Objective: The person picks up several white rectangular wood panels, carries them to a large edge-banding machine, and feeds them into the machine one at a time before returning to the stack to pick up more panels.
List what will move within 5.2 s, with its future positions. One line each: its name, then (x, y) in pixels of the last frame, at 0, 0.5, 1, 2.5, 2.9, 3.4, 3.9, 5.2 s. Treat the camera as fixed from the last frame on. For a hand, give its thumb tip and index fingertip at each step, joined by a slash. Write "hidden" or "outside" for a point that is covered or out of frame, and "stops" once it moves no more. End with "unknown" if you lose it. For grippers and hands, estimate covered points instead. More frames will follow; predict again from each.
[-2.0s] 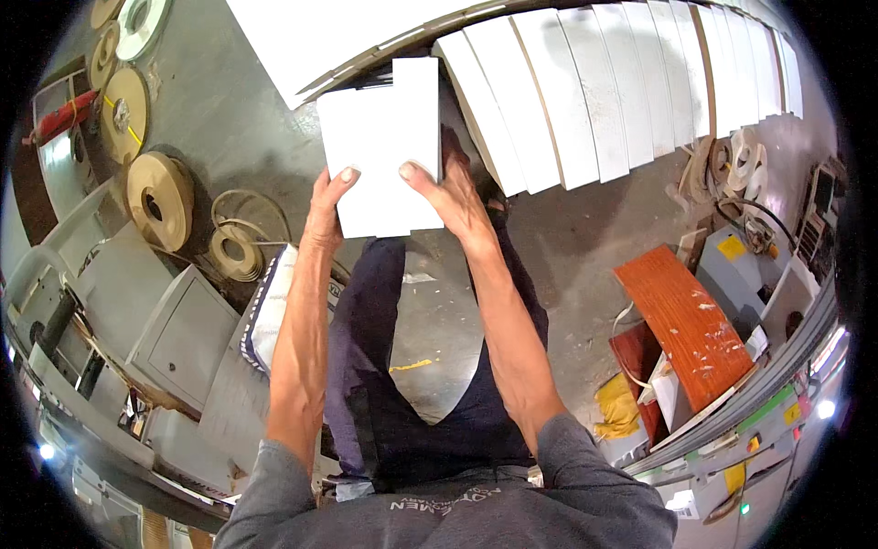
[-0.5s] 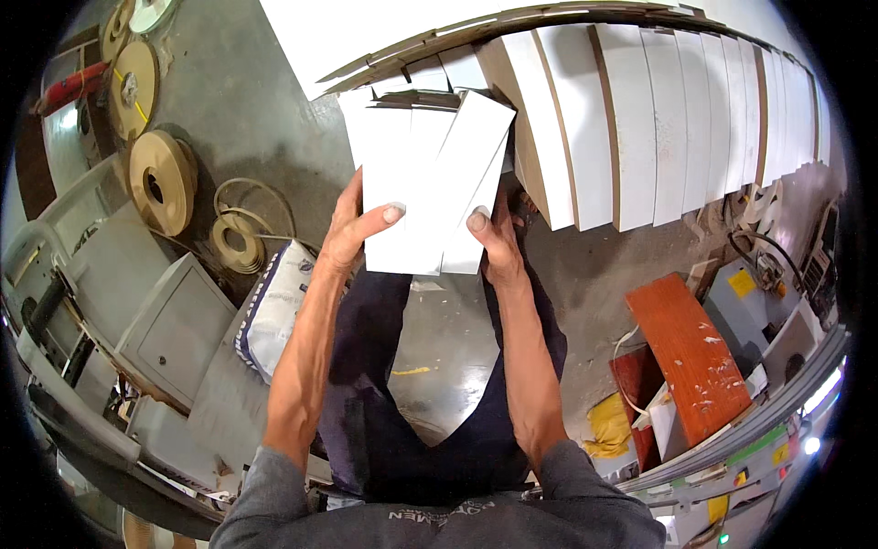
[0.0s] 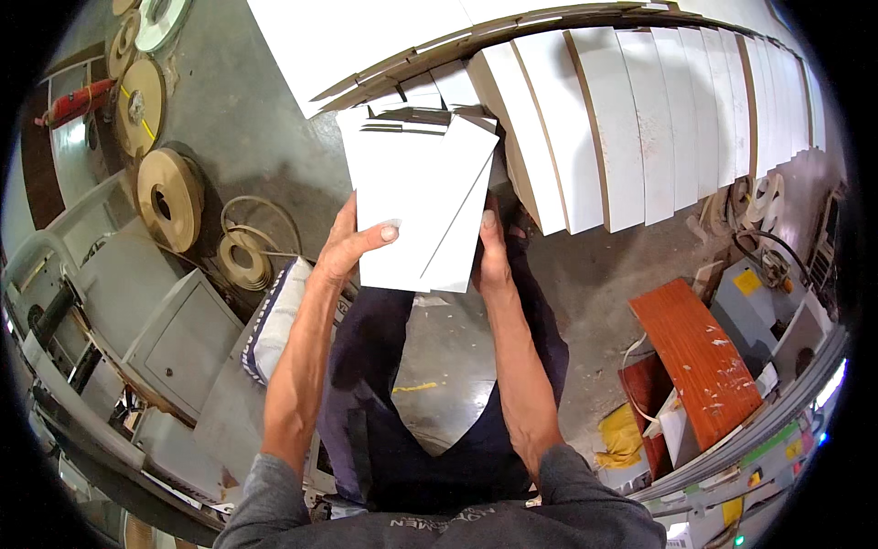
stack of white wood panels: (420, 200) (424, 214) (398, 259) (738, 447) (726, 442) (728, 447) (737, 435) (708, 450)
left hand: (399, 235)/(374, 192) (405, 254)/(380, 198) (385, 312)/(364, 251) (741, 476)/(743, 435) (740, 454)/(736, 432) (731, 461)/(729, 436) (738, 449)/(740, 427) (726, 456)/(728, 439)
right hand: (483, 217)/(470, 184) (491, 225)/(475, 187) (479, 284)/(465, 217) (719, 472)/(712, 438) (714, 463)/(708, 439) (720, 469)/(716, 448) (718, 470)/(711, 458) (680, 460)/(679, 461)

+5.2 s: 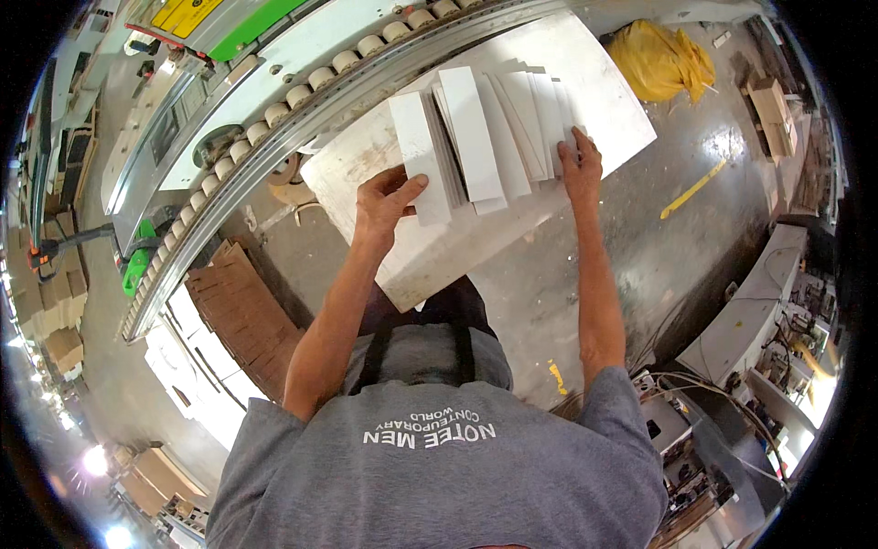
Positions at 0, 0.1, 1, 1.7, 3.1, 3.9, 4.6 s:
stack of white wood panels: (491, 137) (493, 137) (471, 138) stops
narrow white wood panel: (418, 158) (417, 158) (370, 188) (202, 190) (169, 118) (226, 63) hidden
left hand: (424, 179)/(414, 171) (419, 177)/(415, 178) (369, 206)/(376, 205) (198, 239)/(169, 206) (157, 153)/(155, 148) (220, 75)/(209, 77) (190, 172)/(187, 161)
right hand: (559, 146)/(573, 129) (565, 146)/(580, 133) (539, 250)/(560, 230) (205, 199)/(210, 191) (164, 145)/(175, 130) (207, 140)/(210, 110) (420, 170)/(455, 149)

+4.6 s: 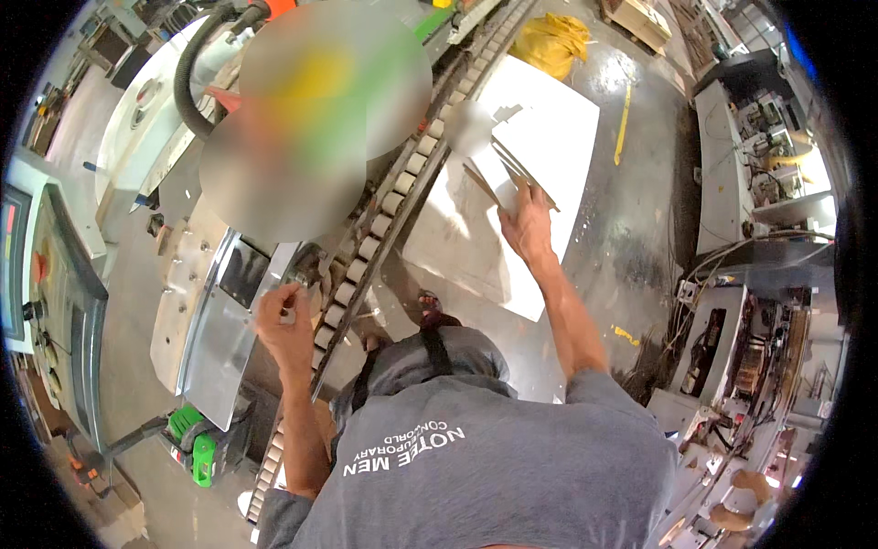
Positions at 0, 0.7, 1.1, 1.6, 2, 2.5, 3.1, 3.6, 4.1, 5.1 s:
narrow white wood panel: (519, 176) (252, 279) (228, 266) (232, 259) (230, 262) (236, 249) (261, 200) hidden hidden hidden
narrow white wood panel: hidden hidden hidden hidden hidden hidden hidden (527, 160) (520, 171) (227, 271)
left hand: (301, 297)/(292, 288) (238, 316)/(233, 302) (227, 317)/(206, 303) (223, 309)/(212, 298) (226, 309)/(212, 300) (232, 296)/(220, 286) (262, 223)/(257, 219) (276, 229)/(269, 221) (337, 288)/(319, 266) (229, 320)/(209, 305)
right hand: (500, 210)/(516, 184) (267, 305)/(273, 274) (237, 289)/(243, 277) (236, 292)/(242, 287) (234, 296)/(240, 289) (243, 281)/(249, 267) (272, 229)/(274, 202) (523, 178)/(540, 149) (508, 187)/(523, 174) (235, 300)/(248, 266)

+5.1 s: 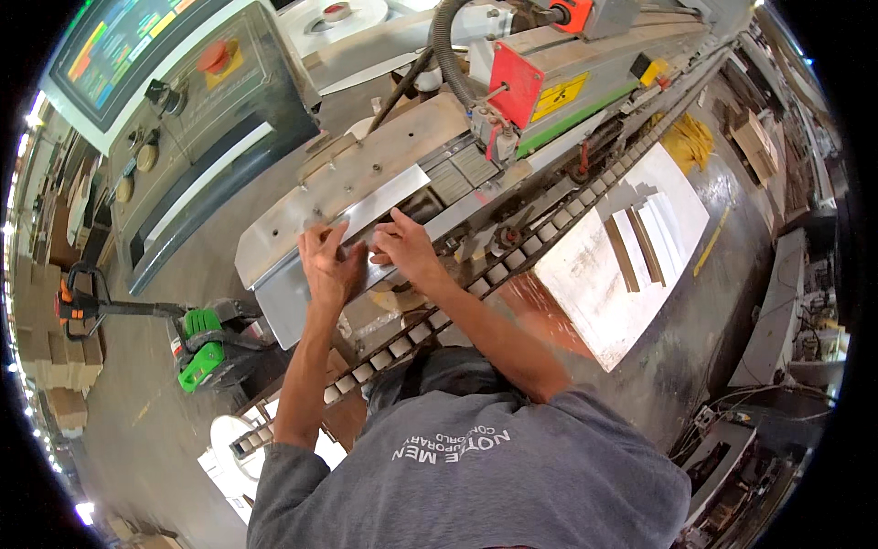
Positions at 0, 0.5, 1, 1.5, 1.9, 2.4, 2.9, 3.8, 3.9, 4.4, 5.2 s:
narrow white wood panel: (379, 203) (377, 201) (388, 194) (428, 168) (438, 161) hidden hidden hidden hidden hidden hidden
narrow white wood panel: hidden hidden hidden hidden hidden (648, 237) (628, 246) (377, 201) (376, 202) (379, 201) (398, 186)
left hand: (353, 247)/(345, 223) (347, 243)/(340, 228) (357, 236)/(352, 220) (400, 205)/(396, 194) (431, 178)/(427, 171) (437, 193)/(432, 181) (502, 276)/(498, 242) (354, 249)/(341, 227) (353, 247)/(342, 228) (349, 240)/(343, 226) (369, 225)/(363, 212)
right hand: (377, 232)/(395, 210) (370, 236)/(380, 220) (380, 226)/(387, 218) (420, 194)/(427, 196) (470, 205)/(468, 183) (643, 251)/(659, 236) (619, 250)/(624, 245) (376, 236)/(393, 209) (372, 236)/(387, 209) (371, 235)/(380, 218) (389, 218)/(395, 212)

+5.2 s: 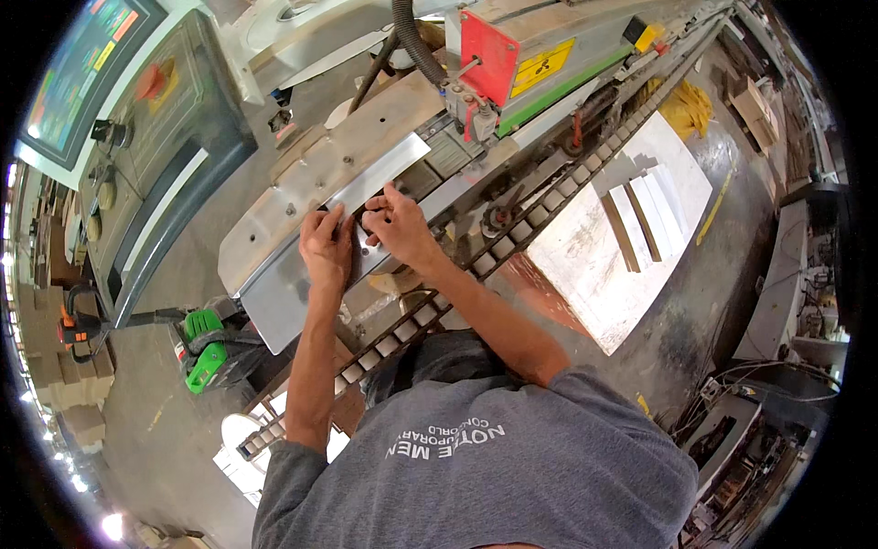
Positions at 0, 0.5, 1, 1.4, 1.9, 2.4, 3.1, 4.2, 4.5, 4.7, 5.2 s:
narrow white wood panel: (375, 176) (428, 137) hidden hidden hidden hidden hidden hidden hidden hidden hidden
narrow white wood panel: hidden hidden (624, 226) (613, 232) (558, 260) (378, 219) (343, 206) (424, 142) (433, 136) hidden hidden
left hand: (348, 220)/(340, 207) (411, 163)/(408, 151) (439, 180)/(439, 169) (435, 197)/(433, 186) (513, 252)/(498, 204) (360, 265)/(341, 233) (322, 249)/(312, 237) (414, 165)/(406, 162) (429, 149)/(417, 139) (419, 191)/(414, 179) (456, 248)/(454, 230)
right hand: (366, 212)/(375, 203) (431, 166)/(435, 160) (616, 246)/(637, 225) (608, 258)/(614, 247) (571, 271)/(571, 247) (423, 267)/(421, 231) (342, 244)/(352, 216) (437, 160)/(438, 155) (477, 290)/(467, 267) (584, 254)/(595, 235) (604, 248)/(618, 235)

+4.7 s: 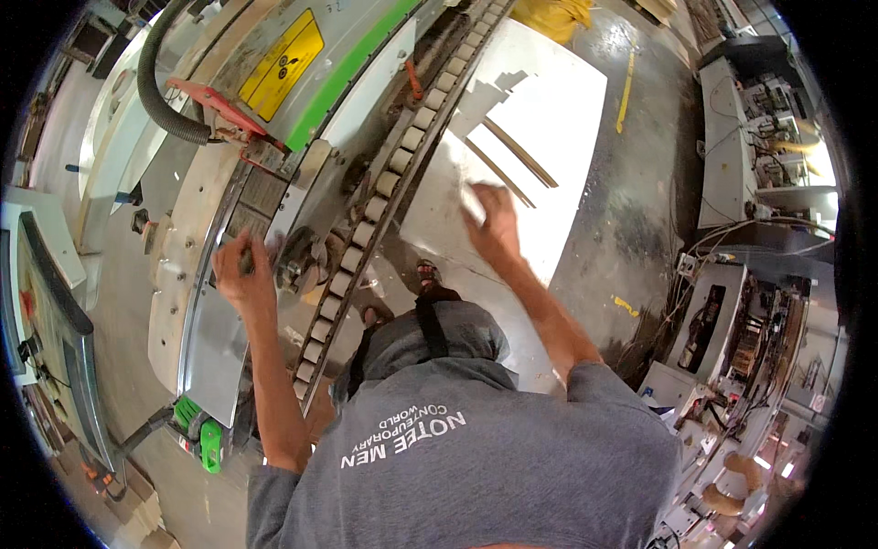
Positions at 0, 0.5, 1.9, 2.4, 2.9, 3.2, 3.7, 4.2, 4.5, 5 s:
narrow white wood panel: (506, 165) (491, 180) (207, 274) (214, 250) (238, 191) (250, 168) hidden hidden hidden hidden
narrow white wood panel: hidden hidden hidden hidden hidden (498, 165) (497, 160) (352, 274) (219, 298) (197, 294)
left hand: (256, 240)/(247, 231) (308, 281)/(296, 267) (216, 312)/(202, 306) (221, 290)/(208, 284) (244, 220)/(238, 216) (253, 182)/(241, 176) (260, 254)/(255, 246) (342, 302)/(322, 275) (237, 304)/(228, 292) (218, 320)/(201, 311)
right hand: (462, 215)/(467, 190) (487, 195)/(499, 175) (222, 300)/(228, 284) (228, 276)/(236, 269) (256, 222)/(260, 211) (390, 213)/(382, 189) (497, 181)/(510, 148) (379, 247)/(388, 229) (247, 292)/(249, 276) (228, 301)/(228, 273)

